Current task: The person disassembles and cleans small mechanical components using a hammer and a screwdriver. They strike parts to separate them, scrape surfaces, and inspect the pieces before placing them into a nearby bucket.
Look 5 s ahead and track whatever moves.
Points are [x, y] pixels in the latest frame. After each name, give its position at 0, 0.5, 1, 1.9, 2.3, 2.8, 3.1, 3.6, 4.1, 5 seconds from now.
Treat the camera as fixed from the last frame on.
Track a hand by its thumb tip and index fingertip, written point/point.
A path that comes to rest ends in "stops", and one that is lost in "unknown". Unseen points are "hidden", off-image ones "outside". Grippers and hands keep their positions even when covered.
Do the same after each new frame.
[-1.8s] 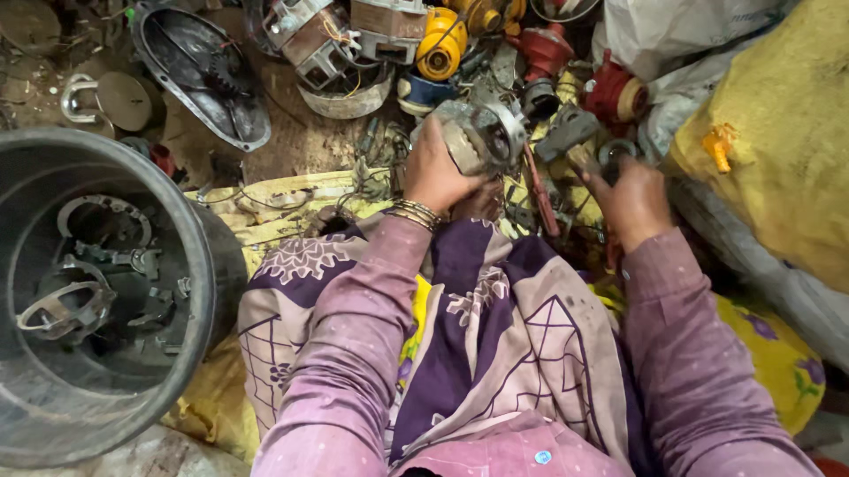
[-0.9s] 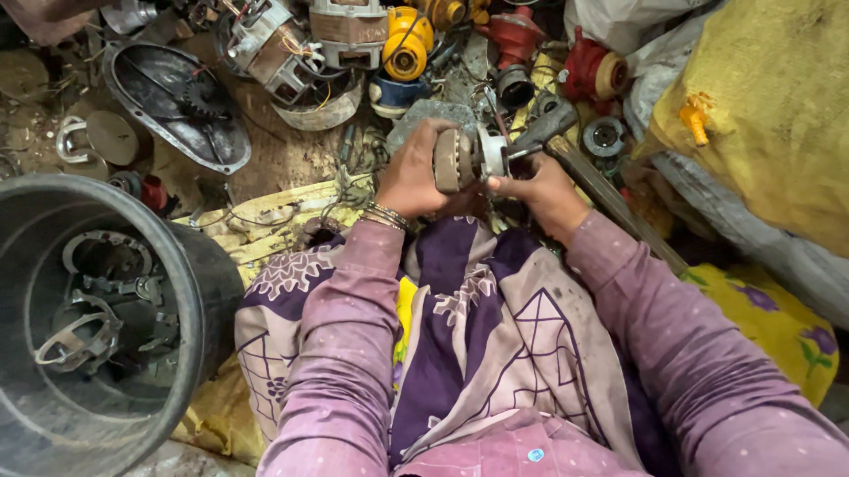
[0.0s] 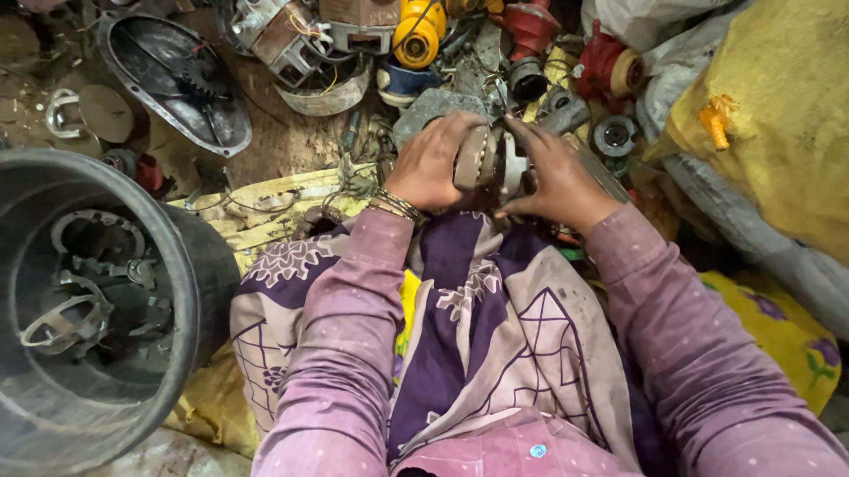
small electric motor with metal end bracket: [488, 160] [483, 151] [483, 148] [490, 161] [476, 149] [485, 148] [514, 158] [493, 180] [458, 122] [461, 116]
wooden-handled sledge hammer: [584, 154] [584, 154] [584, 154] [584, 154] [584, 154] [584, 154] [584, 154] [584, 154] [575, 153] [607, 111]
left hand: [489, 187]/[483, 120] [489, 180]/[471, 110] [492, 180]/[468, 107] [488, 183]/[483, 119] [479, 180]/[463, 112] [485, 173]/[468, 111] [483, 176]/[500, 115] [470, 202]/[489, 145] [481, 153]/[428, 94] [479, 152]/[428, 94]
right hand: [505, 219]/[511, 116] [501, 198]/[507, 119] [491, 185]/[516, 131] [498, 202]/[506, 127] [515, 181]/[494, 146] [566, 116]/[536, 125] [548, 131]/[520, 134] [507, 225]/[551, 144] [565, 169]/[595, 149] [600, 175]/[591, 178]

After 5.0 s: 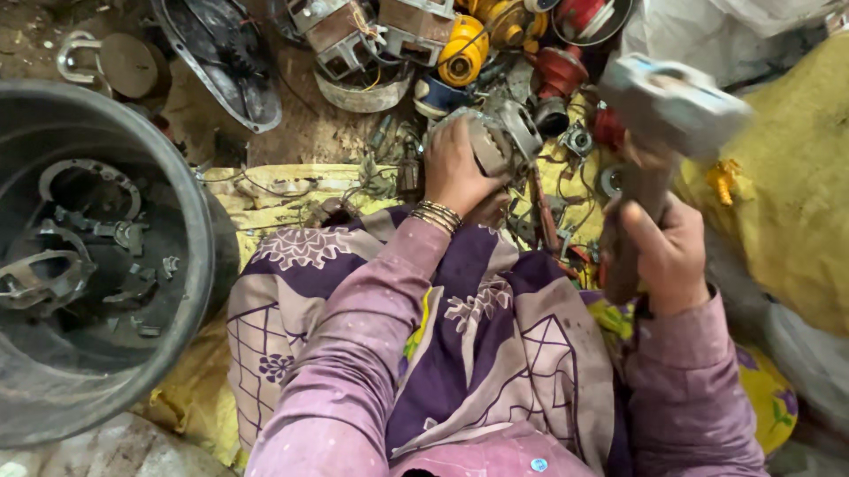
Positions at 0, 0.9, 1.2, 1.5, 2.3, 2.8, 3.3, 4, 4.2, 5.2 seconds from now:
small electric motor with metal end bracket: [496, 140] [501, 141] [509, 134] [511, 133] [501, 136] [496, 136] [492, 147] [499, 146] [500, 143] [498, 135]
wooden-handled sledge hammer: [653, 159] [565, 179] [664, 167] [667, 177] [556, 152] [707, 152] [580, 170] [586, 166] [836, 229] [563, 155]
left hand: [505, 177]/[470, 115] [492, 177]/[484, 111] [506, 168]/[479, 105] [509, 169]/[481, 107] [497, 176]/[477, 106] [470, 177]/[443, 99] [488, 187]/[462, 98] [493, 175]/[479, 115] [493, 177]/[480, 117] [494, 162]/[478, 105]
right hand: [630, 215]/[616, 217] [559, 204]/[577, 232] [638, 202]/[633, 216] [619, 208]/[620, 195] [558, 183]/[563, 199] [678, 203]/[635, 206] [577, 198]/[574, 208] [593, 209]/[584, 222] [766, 277]/[709, 229] [579, 182]/[587, 179]

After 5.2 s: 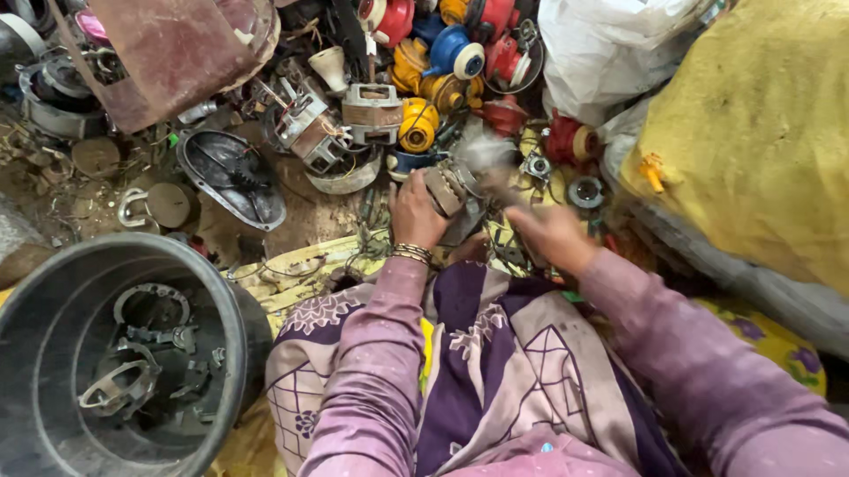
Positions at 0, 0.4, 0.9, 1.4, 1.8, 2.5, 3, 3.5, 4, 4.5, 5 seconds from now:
small electric motor with metal end bracket: [450, 187] [452, 186] [450, 191] [431, 177] [424, 172] [426, 184] [428, 182] [430, 176] [428, 177] [437, 183] [430, 179]
wooden-handled sledge hammer: [501, 188] [584, 165] [503, 194] [572, 172] [552, 181] [527, 193] [544, 191] [471, 209] [465, 202] [533, 191] [511, 179]
left hand: [455, 209]/[425, 169] [455, 209]/[419, 171] [439, 207]/[424, 171] [440, 184]/[399, 181] [442, 196]/[376, 157] [457, 207]/[385, 167] [449, 213]/[400, 185] [449, 208]/[403, 184] [448, 211]/[405, 186] [456, 213]/[403, 180] [449, 214]/[402, 192]
right hand: [521, 206]/[529, 201] [598, 209]/[581, 225] [519, 212]/[523, 243] [570, 211]/[566, 243] [556, 217]/[555, 243] [543, 224]/[547, 241] [567, 230]/[557, 238] [509, 223]/[520, 246] [501, 214]/[512, 235] [549, 226]/[545, 241] [528, 208]/[531, 226]

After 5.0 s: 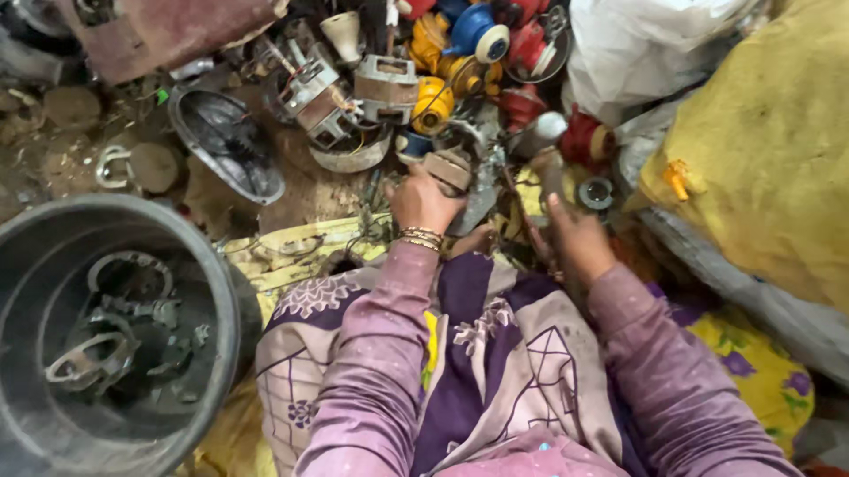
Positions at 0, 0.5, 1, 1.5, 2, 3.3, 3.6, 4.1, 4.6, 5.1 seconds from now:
small electric motor with metal end bracket: [451, 160] [441, 175] [446, 207] [427, 228] [436, 223] [440, 227] stops
wooden-handled sledge hammer: [548, 170] [559, 215] [565, 234] stops
red-handled screwdriver: [528, 223] [528, 223] [517, 227] [547, 214] [487, 255] [489, 247] [492, 246] [493, 248] [505, 240] [512, 239]
left hand: [467, 199]/[421, 171] [467, 205]/[408, 174] [418, 199]/[401, 189] [399, 195]/[398, 187] [385, 191]/[389, 181] [373, 215]/[383, 192] [375, 217]/[385, 191] [379, 214]/[386, 195] [384, 215]/[388, 198] [364, 199]/[375, 190]
right hand: [551, 201]/[549, 220] [551, 234]/[579, 213] [520, 253]/[539, 252] [573, 248]/[594, 233] [513, 295]/[515, 273] [508, 287]/[509, 264] [508, 284]/[508, 263] [508, 287]/[510, 266] [518, 278]/[516, 255] [508, 281]/[514, 252]

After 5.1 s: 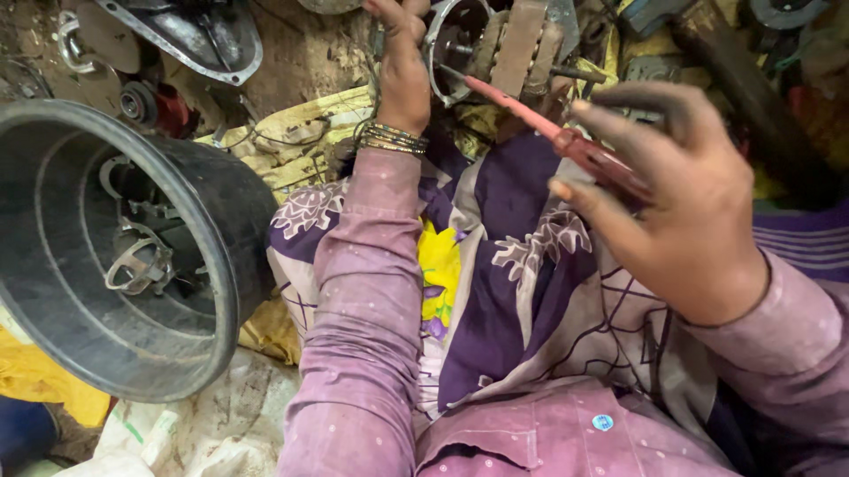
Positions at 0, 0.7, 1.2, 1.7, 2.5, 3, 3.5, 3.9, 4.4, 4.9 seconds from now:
red-handled screwdriver: [552, 133] [561, 129] [569, 124] [562, 117] [552, 123] [563, 115] [559, 129] [555, 136] [562, 134] [560, 130]
left hand: [387, 17]/outside [404, 27]/outside [388, 21]/outside [394, 21]/[423, 22] [397, 18]/[423, 2] [407, 21]/[430, 14] [410, 24]/[431, 13] [398, 27]/outside [406, 20]/outside [408, 25]/[416, 16]
right hand: [572, 172]/[591, 117] [580, 164]/[612, 115] [613, 153]/[623, 135] [603, 145]/[602, 146] [589, 160]/[586, 153] [603, 145]/[608, 115] [585, 164]/[598, 133] [585, 185]/[598, 136] [585, 162]/[609, 126] [588, 171]/[616, 120]

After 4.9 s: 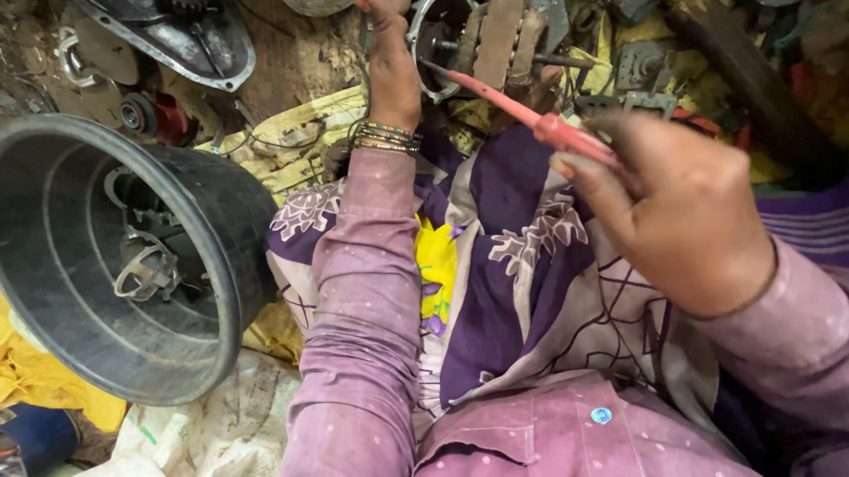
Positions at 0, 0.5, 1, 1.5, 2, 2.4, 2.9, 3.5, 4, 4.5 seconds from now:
red-handled screwdriver: [537, 122] [538, 117] [540, 131] [523, 135] [530, 127] [535, 119] [537, 115] [542, 114] [532, 125] [547, 120]
left hand: [394, 25]/[403, 15] [377, 20]/[404, 31] [388, 23]/[399, 6] [392, 19]/outside [385, 19]/[398, 7] [386, 18]/[403, 2] [383, 15]/outside [370, 15]/[396, 0] [384, 21]/outside [376, 5]/outside
right hand: [568, 162]/[593, 109] [575, 168]/[592, 105] [565, 169]/[573, 140] [578, 195]/[536, 163] [594, 192]/[554, 167] [612, 184]/[560, 159] [569, 178]/[581, 115] [581, 156]/[577, 114] [570, 176]/[555, 132] [584, 149]/[563, 140]

